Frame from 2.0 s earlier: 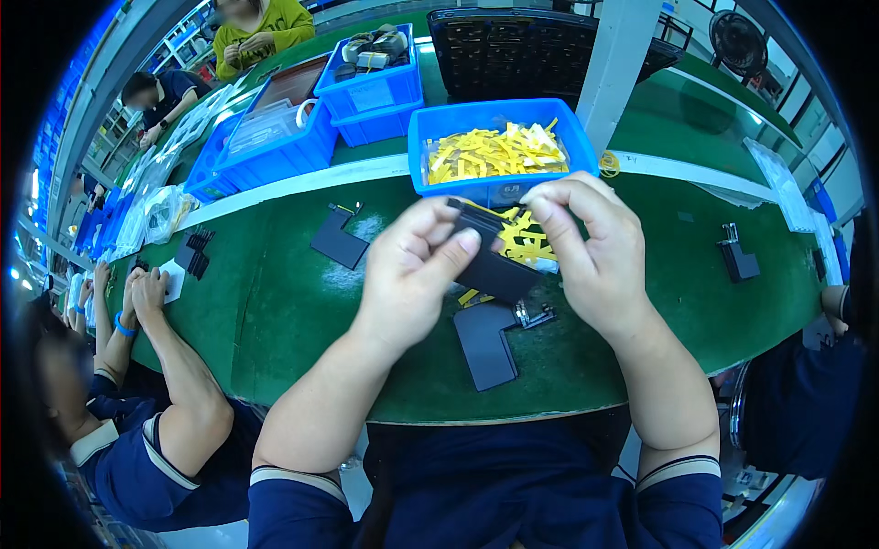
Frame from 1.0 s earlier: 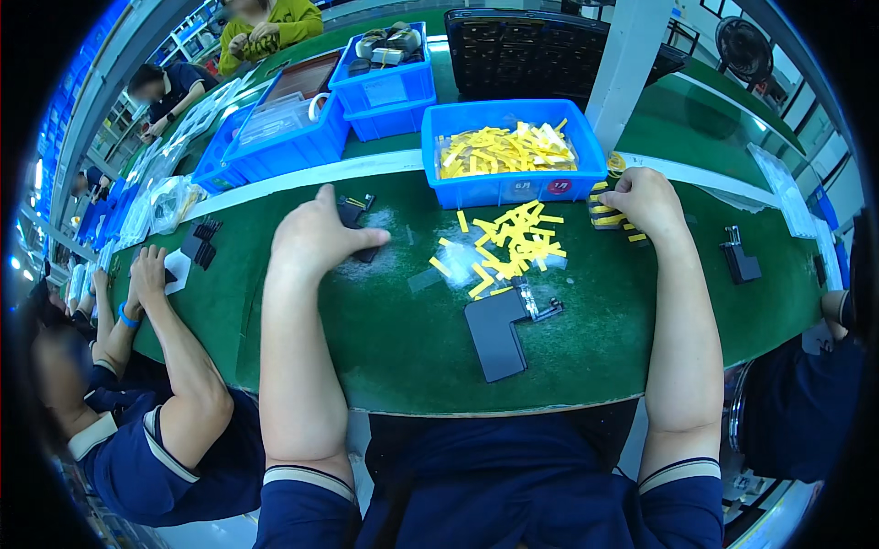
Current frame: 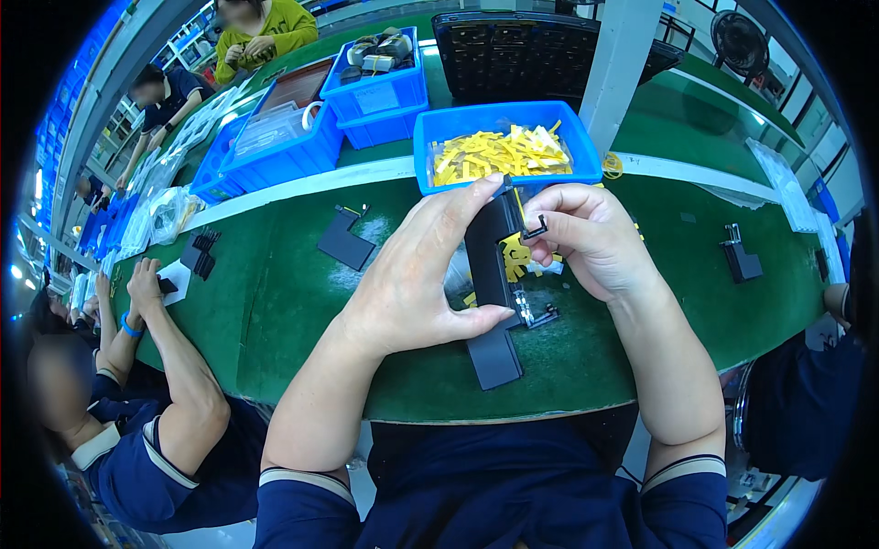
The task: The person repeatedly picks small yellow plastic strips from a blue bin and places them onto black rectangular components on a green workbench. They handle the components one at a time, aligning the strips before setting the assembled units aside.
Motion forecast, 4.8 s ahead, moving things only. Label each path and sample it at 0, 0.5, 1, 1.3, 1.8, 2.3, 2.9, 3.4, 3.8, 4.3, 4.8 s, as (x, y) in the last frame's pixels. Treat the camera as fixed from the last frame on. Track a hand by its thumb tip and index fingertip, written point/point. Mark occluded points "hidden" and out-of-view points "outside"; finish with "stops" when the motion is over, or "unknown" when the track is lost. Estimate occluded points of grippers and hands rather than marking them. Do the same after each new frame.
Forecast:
black L-shaped component: (489, 250) (384, 207) (352, 230) (350, 233) (344, 240) stops
black L-shaped component: (493, 350) (493, 350) (493, 350) (493, 350) (493, 350) (493, 350) (493, 350) (493, 350) (495, 295) (504, 284) (504, 284)
yellow and black striped adhesive sheet: (603, 203) (605, 199) (600, 209) (603, 206) (510, 233) (522, 211) (539, 222) (567, 190) (533, 221) (537, 219) (557, 232)
left hand: (497, 312)/(496, 175) (412, 234)/(361, 145) (369, 254)/(326, 192) (387, 200)/(358, 162) (467, 244)/(471, 231) (478, 241)/(472, 234) (484, 244)/(480, 226) (496, 318)/(482, 256) (504, 282)/(496, 258) (495, 261)/(498, 241) (496, 260)/(500, 242)
right hand: (534, 215)/(523, 221) (538, 227)/(529, 217) (608, 202)/(621, 202) (611, 186)/(620, 189) (528, 238)/(533, 233) (525, 209)/(535, 202) (511, 235)/(505, 218) (533, 210)/(528, 193) (520, 234)/(519, 215) stops

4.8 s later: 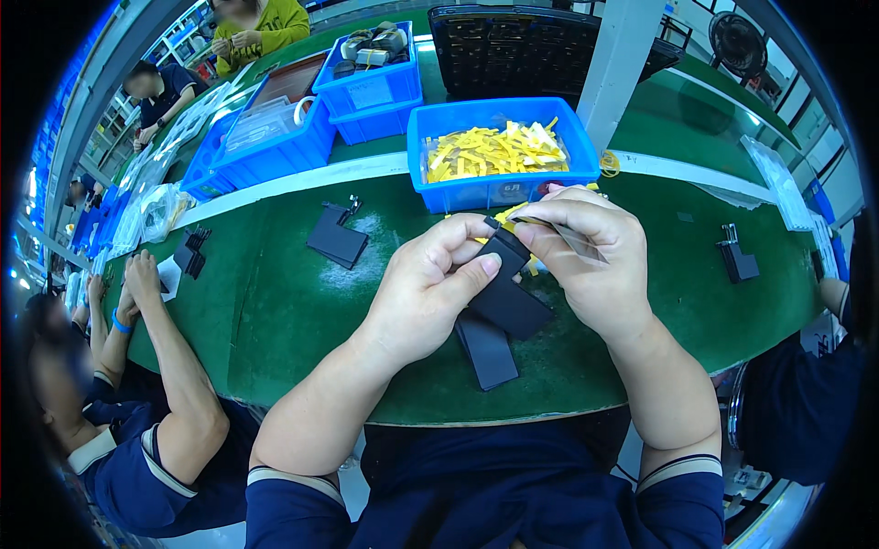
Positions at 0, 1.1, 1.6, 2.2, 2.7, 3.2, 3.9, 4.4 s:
black L-shaped component: (504, 287) (485, 289) (491, 260) (495, 257) (509, 279) (508, 267) stops
yellow and black striped adhesive sheet: (556, 232) (563, 204) (484, 172) (504, 178) (526, 201) (497, 171) (493, 178) (493, 180)
left hand: (493, 260)/(498, 241) (480, 252)/(488, 244) (469, 233)/(467, 218) (491, 256)/(483, 232) (503, 273)/(496, 248) (481, 243)/(476, 226) stops
right hand: (522, 236)/(522, 214) (543, 225)/(552, 205) (559, 202)/(561, 181) (516, 246)/(521, 228) (517, 255)/(530, 243) (560, 202)/(564, 191) (545, 209)/(542, 192) (542, 210)/(542, 206)

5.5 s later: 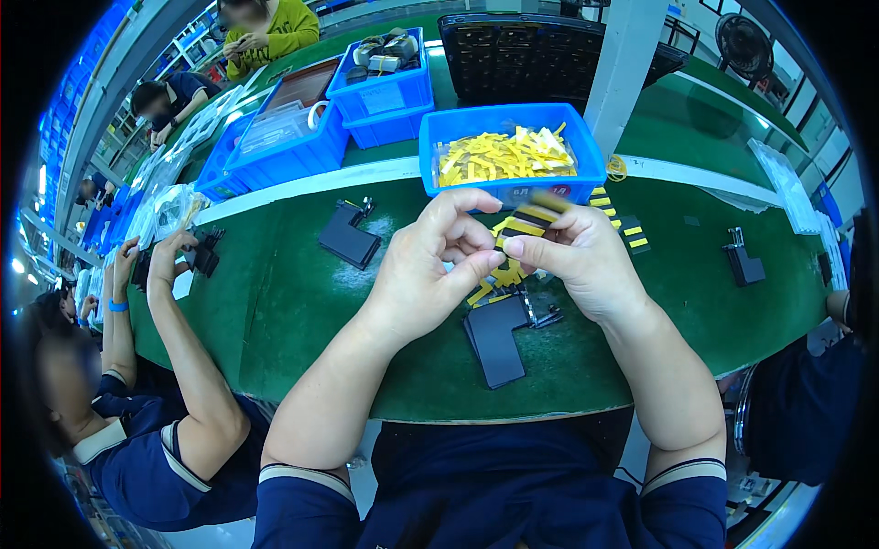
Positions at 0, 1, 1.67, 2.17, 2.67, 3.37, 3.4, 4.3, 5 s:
black L-shaped component: (347, 237) (353, 233) (489, 254) (386, 209) (350, 238) stops
black L-shaped component: (496, 336) (496, 336) (496, 336) (496, 336) (496, 336) (499, 326) (496, 322) (506, 280) (510, 285)
yellow and black striped adhesive sheet: (530, 218) (558, 203) (537, 195) (529, 201) (539, 192) (547, 201) (547, 199) (540, 217) (552, 212)
left hand: (493, 258)/(489, 208) (373, 254)/(329, 201) (498, 317)/(498, 196) (414, 245)/(367, 167) (386, 226)/(343, 183) (510, 320)/(500, 288) (508, 304)/(500, 288) (504, 253)/(509, 228) (506, 259)/(509, 228)
right hand: (510, 242)/(500, 225) (533, 220)/(530, 194) (539, 216)/(526, 220) (526, 242)/(519, 211) (526, 229)/(523, 189) (538, 222)/(534, 194) (540, 221)/(535, 192) (532, 235)/(539, 207) (534, 230)/(534, 206)

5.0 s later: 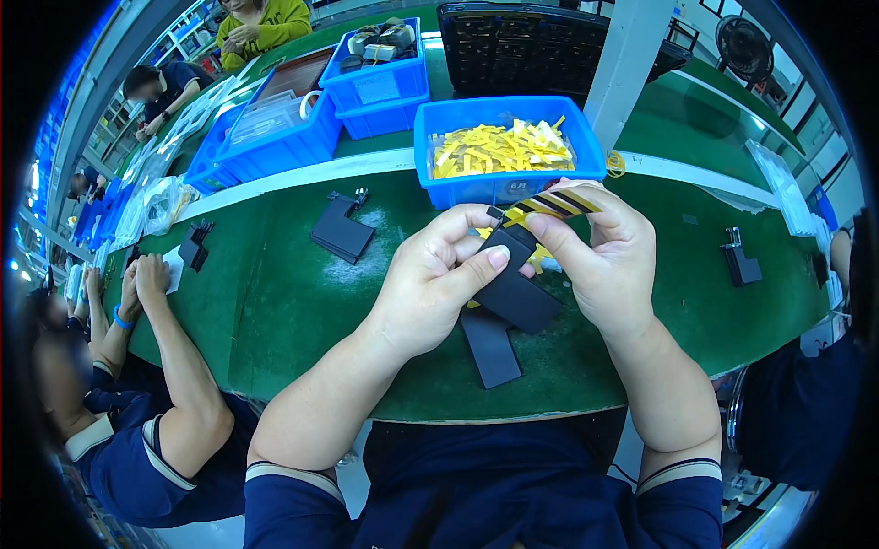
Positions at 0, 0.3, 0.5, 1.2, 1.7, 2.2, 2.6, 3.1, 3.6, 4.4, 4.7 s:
black L-shaped component: (511, 281) (513, 286) (509, 285) (498, 280) (496, 259) (496, 246) (508, 259) (514, 263) (515, 268) stops
yellow and black striped adhesive sheet: (552, 206) (552, 214) (532, 217) (590, 150) (503, 194) (515, 200) (522, 204) (523, 199) (523, 202) (522, 203) (530, 194)
left hand: (503, 254)/(507, 222) (503, 265)/(505, 234) (501, 260)/(505, 229) (492, 247)/(495, 233) (486, 230)/(483, 218) (499, 254)/(498, 232) (506, 263)/(499, 238) (494, 247)/(481, 227) (491, 243)/(484, 227) (488, 240)/(485, 223) (487, 241)/(484, 218)
right hand: (533, 225)/(534, 199) (522, 237)/(526, 213) (522, 243)/(519, 211) (569, 195)/(572, 199) (550, 228)/(544, 200) (523, 245)/(531, 229) (526, 249)/(536, 234) (559, 204)/(569, 176) (558, 202)/(552, 181) (557, 192)/(548, 171) (536, 212)/(535, 160)

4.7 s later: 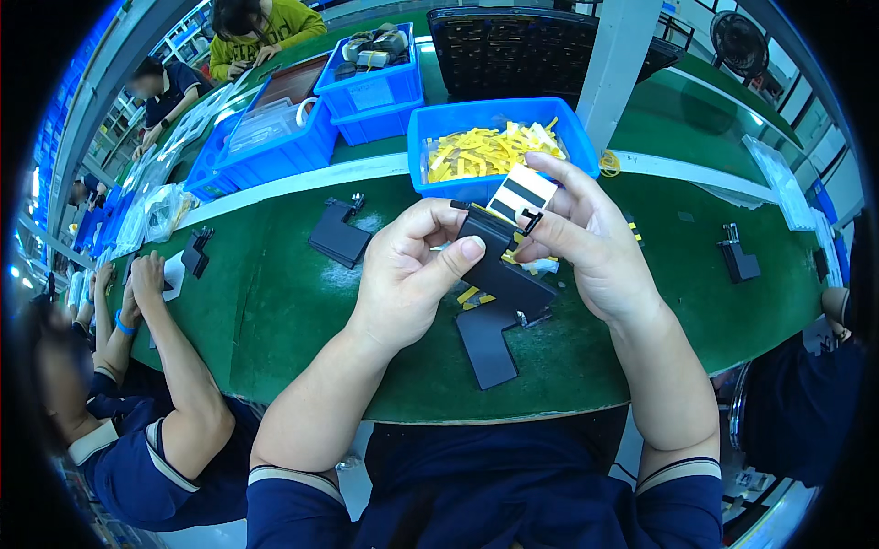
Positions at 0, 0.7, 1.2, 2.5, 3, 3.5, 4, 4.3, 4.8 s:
black L-shaped component: (499, 270) (488, 295) (479, 293) (335, 235) stops
black L-shaped component: (486, 342) (486, 342) (486, 342) (486, 342) (486, 342) (486, 342) (488, 310) (495, 285) (495, 288)
yellow and black striped adhesive sheet: (521, 196) (527, 214) (519, 216) (506, 217) (505, 229) (538, 208) (529, 225) stops
left hand: (478, 243)/(475, 220) (482, 258)/(492, 243) (478, 253)/(490, 236) (483, 251)/(473, 204) (488, 266)/(484, 230) (449, 269)/(437, 232) (498, 286)/(486, 272) (491, 256)/(495, 240) (494, 257)/(496, 244)
right hand: (526, 214)/(527, 161) (520, 253)/(510, 244) (522, 247)/(511, 242) (497, 235)/(497, 211) (497, 251)/(504, 246) (523, 218)/(520, 208) (523, 230)/(520, 212) stops

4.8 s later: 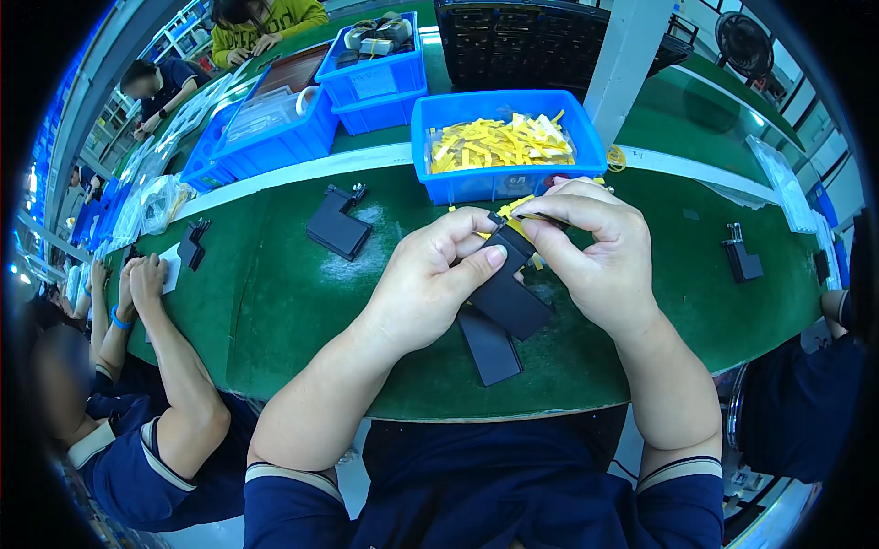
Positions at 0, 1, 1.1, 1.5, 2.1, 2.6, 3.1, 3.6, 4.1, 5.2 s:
black L-shaped component: (505, 284) (505, 285) (505, 285) (507, 284) (482, 285) (484, 288) (489, 271) (490, 269) (495, 273) (481, 280)
left hand: (501, 251)/(503, 237) (501, 251)/(501, 236) (498, 253)/(502, 237) (498, 257)/(495, 237) (484, 239)/(488, 244) (485, 247)/(482, 250) (483, 238)/(480, 233) (485, 236)/(477, 227) (487, 239)/(484, 230) (477, 237)/(484, 230)
right hand: (534, 228)/(527, 212) (529, 226)/(527, 210) (527, 226)/(526, 211) (519, 235)/(515, 215) (532, 251)/(541, 225) (538, 236)/(546, 212) (537, 231)/(537, 215) (532, 225)/(531, 205) (532, 224)/(539, 202) (533, 239)/(540, 219)

